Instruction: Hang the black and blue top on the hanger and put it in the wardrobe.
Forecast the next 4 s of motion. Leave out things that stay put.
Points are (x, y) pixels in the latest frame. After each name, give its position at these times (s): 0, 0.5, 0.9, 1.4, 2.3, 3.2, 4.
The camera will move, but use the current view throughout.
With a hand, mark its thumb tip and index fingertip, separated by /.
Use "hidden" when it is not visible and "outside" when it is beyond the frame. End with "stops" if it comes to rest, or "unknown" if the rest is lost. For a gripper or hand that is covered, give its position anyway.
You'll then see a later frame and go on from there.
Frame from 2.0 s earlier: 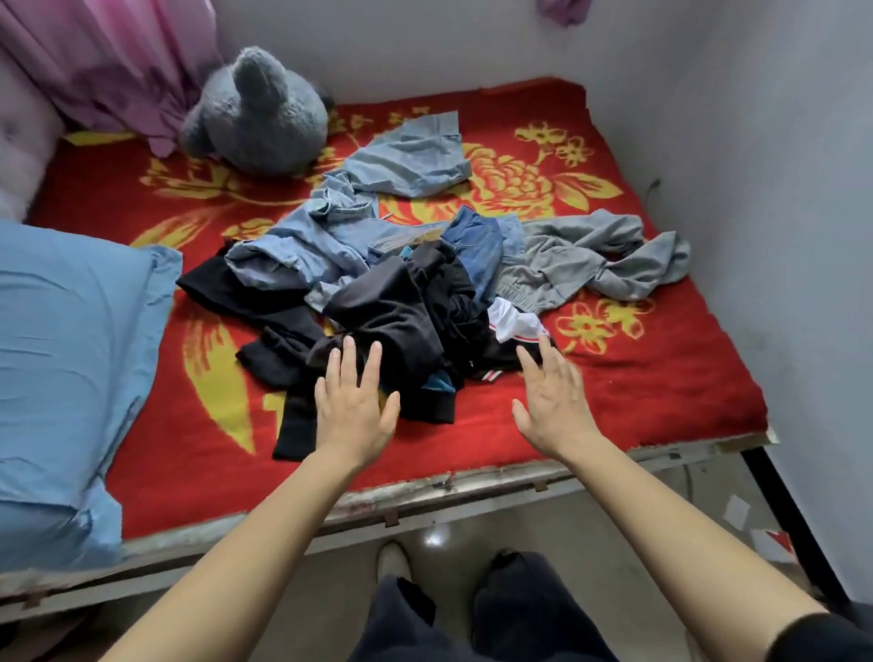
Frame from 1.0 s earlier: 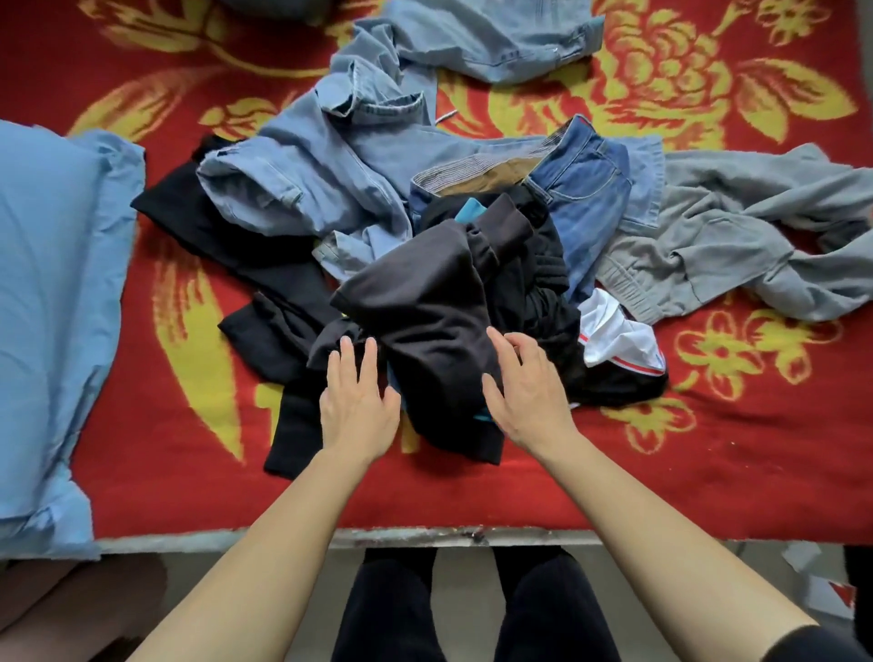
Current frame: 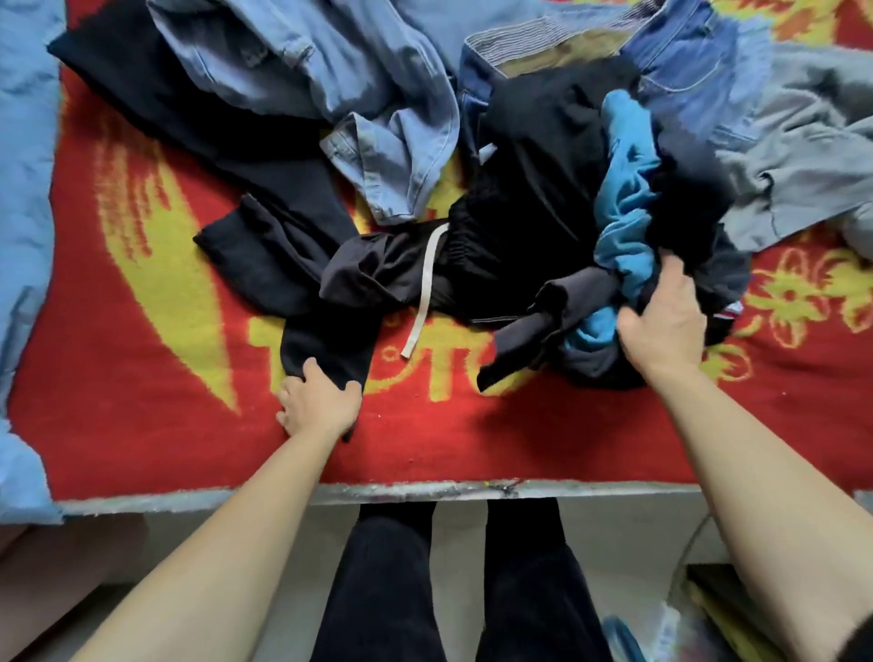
black and blue top: (628, 246) (645, 371) (672, 413) outside outside outside outside
left hand: (349, 381)/(306, 361) (575, 338)/(511, 344) (599, 381)/(577, 380) (824, 326)/(644, 204) outside/(590, 589) outside/(670, 653) unknown
right hand: (625, 308)/(661, 254) (703, 423)/(685, 387) (769, 447)/(764, 420) outside outside outside outside/(771, 615)

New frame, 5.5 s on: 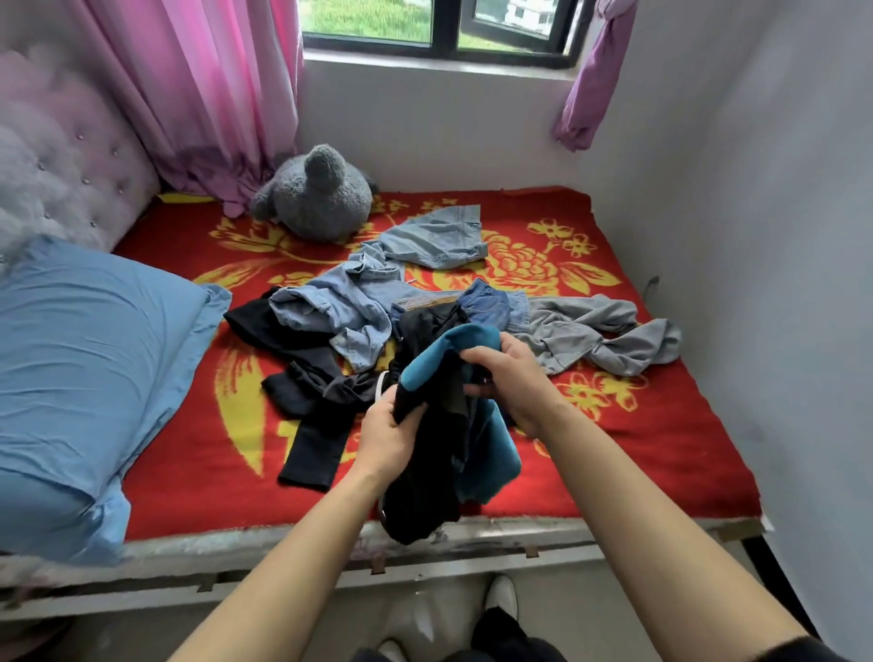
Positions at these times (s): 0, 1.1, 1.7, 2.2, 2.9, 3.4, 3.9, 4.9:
black and blue top: (443, 430) outside hidden hidden hidden hidden hidden hidden
left hand: (428, 405)/(429, 388) outside unknown
right hand: (461, 356)/(458, 344) (316, 600)/(325, 612) unknown

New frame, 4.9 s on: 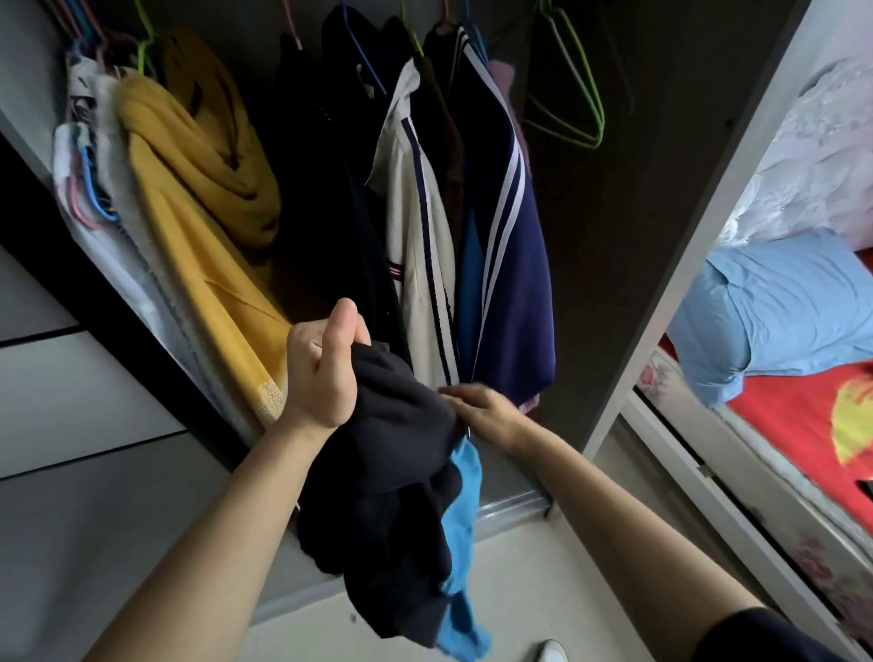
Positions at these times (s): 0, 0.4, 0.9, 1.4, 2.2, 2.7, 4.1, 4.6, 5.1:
black and blue top: (396, 491) (380, 521) (399, 485) (463, 459) (486, 396) (506, 324) (446, 436) (478, 488) (556, 450)
green wire hanger: (570, 82) (570, 82) (570, 82) (570, 82) (570, 82) (566, 48) (625, 441) (608, 495) (604, 491)
left hand: (347, 299)/(358, 363) (327, 330)/(352, 379) (330, 407)/(308, 453) (450, 463)/(459, 459) (455, 292)/(452, 299) (470, 230)/(462, 204) (476, 322)/(470, 319) (505, 355)/(492, 358) (531, 355)/(531, 353)
right hand: (432, 411)/(434, 400) (409, 477)/(440, 426) (480, 353)/(459, 348) (522, 286)/(485, 282) (575, 252)/(570, 238) (583, 79)/(610, 51) (612, 408)/(596, 400) (583, 454)/(567, 466) (574, 412)/(568, 438)

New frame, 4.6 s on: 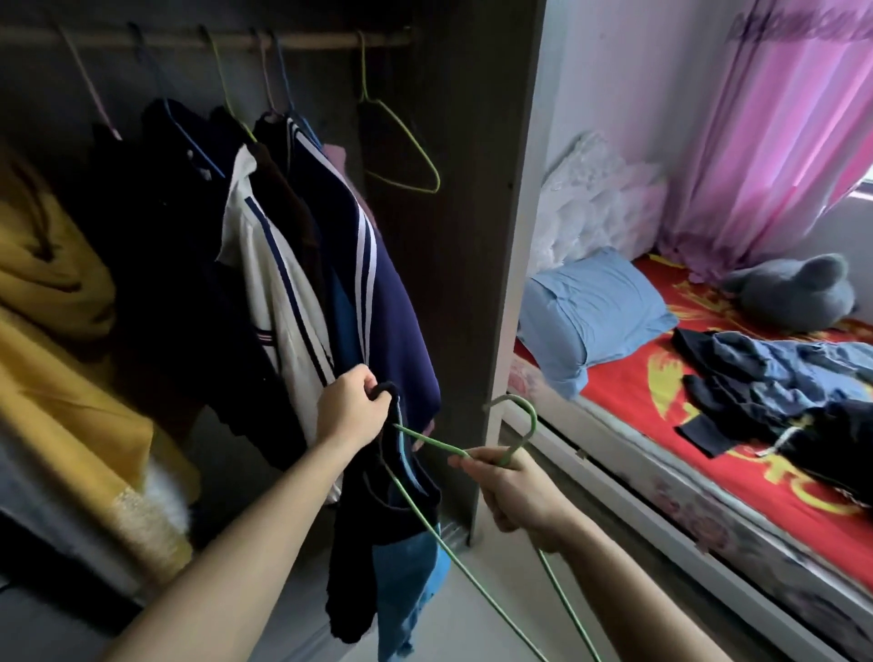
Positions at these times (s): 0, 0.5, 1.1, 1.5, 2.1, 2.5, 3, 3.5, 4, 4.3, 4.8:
black and blue top: (382, 525) (439, 464) (431, 458) (438, 459) (371, 473) (306, 466) (311, 478) (389, 477) (432, 467) (440, 466) (447, 467)
green wire hanger: (491, 491) (496, 490) (488, 468) (517, 444) (473, 389) (333, 317) (304, 322) (390, 327) (467, 303) (502, 313) (478, 322)
left hand: (383, 394)/(371, 399) (402, 388)/(400, 386) (422, 388)/(420, 383) (431, 336)/(419, 331) (406, 296)/(372, 348) (246, 273)/(224, 301) (212, 303)/(197, 338) (315, 309)/(303, 343) (407, 308)/(376, 362) (408, 328)/(399, 350) (394, 418)/(377, 406)
right hand: (462, 461)/(451, 476) (450, 428)/(450, 453) (457, 391)/(447, 412) (474, 356)/(462, 386) (450, 425)/(434, 459) (467, 473)/(473, 469) (485, 422)/(499, 425) (436, 402)/(449, 398) (463, 312)/(487, 314) (479, 274)/(466, 324) (465, 292)/(455, 334)

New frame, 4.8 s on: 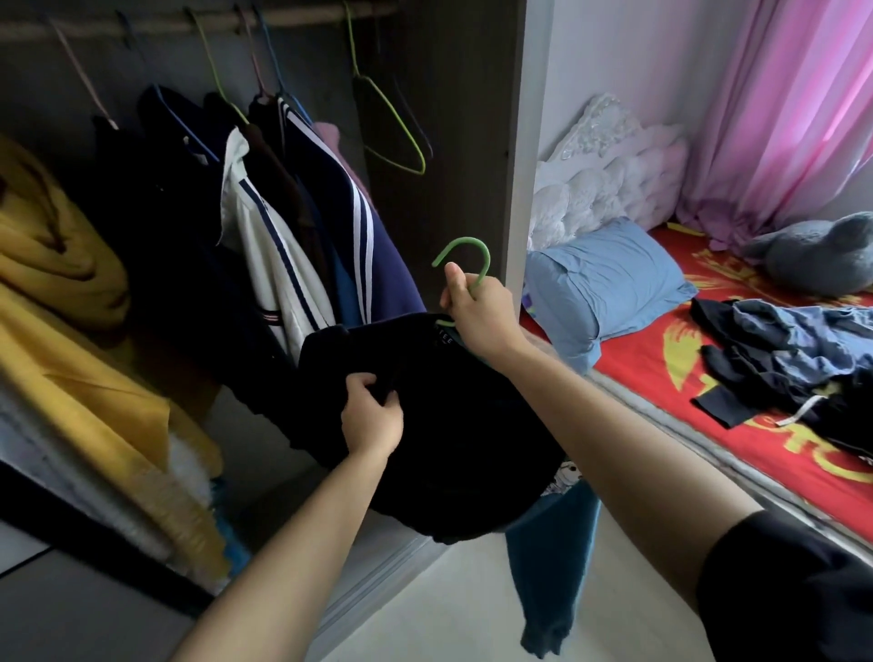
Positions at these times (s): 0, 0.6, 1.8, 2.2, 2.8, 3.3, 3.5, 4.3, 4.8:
black and blue top: (443, 437) (418, 472) (430, 467) (433, 473) (288, 397) (194, 331) (170, 286) (164, 302) (164, 302)
green wire hanger: (467, 293) (451, 407) (460, 321) (444, 309) (239, 192) (25, 106) outside outside hidden
left hand: (393, 392)/(376, 382) (316, 325)/(325, 320) (337, 324)/(329, 349) (350, 348)/(355, 348) (123, 246)/(133, 256) outside outside (89, 104)/(73, 69) (578, 424)/(598, 359)
right hand: (453, 264)/(445, 306) (451, 403)/(471, 427) (460, 269)/(473, 320) (435, 257)/(465, 298) (358, 244)/(364, 249) (148, 132)/(181, 153) (127, 101)/(136, 110) (247, 204)/(260, 213) outside

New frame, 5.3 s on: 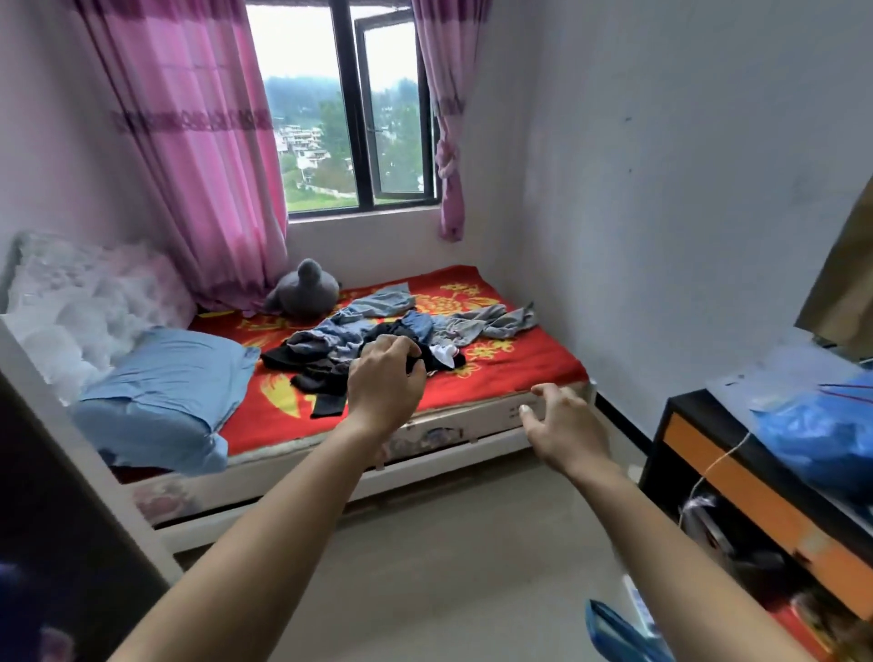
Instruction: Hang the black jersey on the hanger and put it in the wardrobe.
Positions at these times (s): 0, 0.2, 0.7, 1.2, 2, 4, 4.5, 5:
black jersey with white and red trim: (442, 358) (442, 358) (442, 358) (442, 358) (442, 358) hidden (430, 332) (430, 334)
black pants with white drawstring: (406, 341) (406, 341) (406, 341) (406, 341) (406, 341) hidden (363, 340) (363, 340)
left hand: (420, 361)/(413, 351) (428, 340)/(422, 339) (415, 316)/(412, 316) (414, 295)/(407, 290) (396, 306)/(390, 306) unknown
right hand: (523, 404)/(535, 388) (527, 393)/(535, 382) (493, 356)/(499, 348) (468, 319)/(475, 316) (441, 306)/(445, 307) unknown

